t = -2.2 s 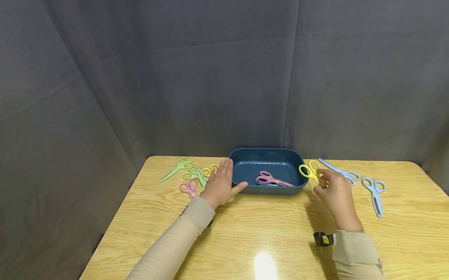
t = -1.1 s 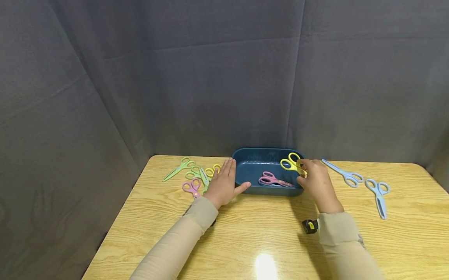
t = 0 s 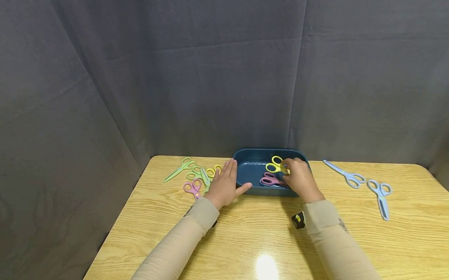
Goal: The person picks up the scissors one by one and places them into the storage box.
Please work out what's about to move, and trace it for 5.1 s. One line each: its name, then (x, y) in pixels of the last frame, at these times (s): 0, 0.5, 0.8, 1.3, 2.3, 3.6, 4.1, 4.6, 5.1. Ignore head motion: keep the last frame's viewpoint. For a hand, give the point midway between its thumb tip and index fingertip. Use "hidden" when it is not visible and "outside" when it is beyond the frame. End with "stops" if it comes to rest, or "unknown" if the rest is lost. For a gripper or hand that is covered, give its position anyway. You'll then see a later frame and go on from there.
right hand: (281, 169) (280, 171) (280, 172) (279, 175) (279, 175) (279, 169) (281, 170) (293, 169) (311, 167)

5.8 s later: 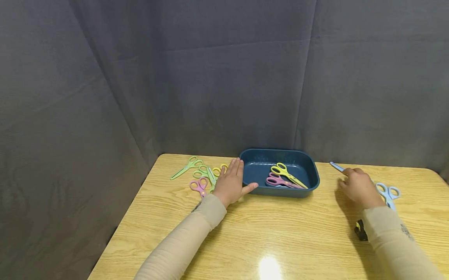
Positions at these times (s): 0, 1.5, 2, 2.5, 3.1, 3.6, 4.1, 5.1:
light blue scissors: (347, 173) hidden (348, 177) (349, 179) (349, 181) (348, 182) (345, 178) (332, 165)

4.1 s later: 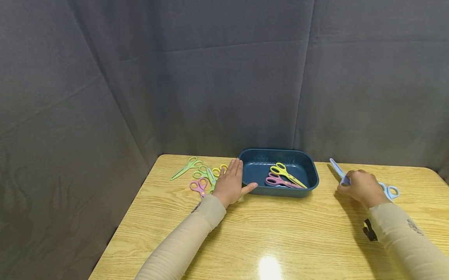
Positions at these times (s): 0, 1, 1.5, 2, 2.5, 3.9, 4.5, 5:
light blue scissors: (344, 177) (331, 164) (317, 163) (303, 164) (295, 167) (293, 173) stops
right hand: (336, 185) (324, 171) (313, 169) (301, 169) (294, 172) (289, 178) stops

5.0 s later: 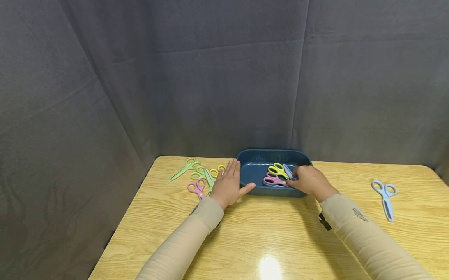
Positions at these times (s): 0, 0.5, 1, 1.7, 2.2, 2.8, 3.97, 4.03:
right hand: (287, 180) (287, 177) (287, 174) (291, 173) (305, 172) (325, 177) (364, 193) (364, 193)

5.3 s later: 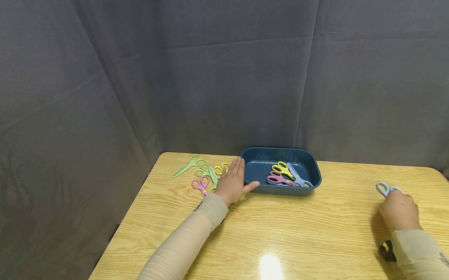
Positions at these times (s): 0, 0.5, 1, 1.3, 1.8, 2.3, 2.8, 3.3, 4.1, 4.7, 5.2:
light blue scissors: (389, 196) (386, 197) (382, 198) (380, 198) (375, 197) (365, 186) (349, 176) (331, 169) (310, 164) (298, 166) (294, 167)

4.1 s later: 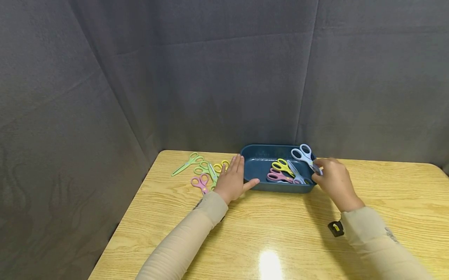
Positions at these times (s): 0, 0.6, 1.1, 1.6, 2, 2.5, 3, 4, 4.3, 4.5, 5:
light blue scissors: (310, 162) (299, 163) (294, 165) (289, 166) (287, 169) (285, 171) stops
right hand: (312, 168) (300, 168) (295, 168) (291, 171) (287, 171) (286, 173) (287, 173) (287, 168) (290, 167) (292, 167) (297, 166)

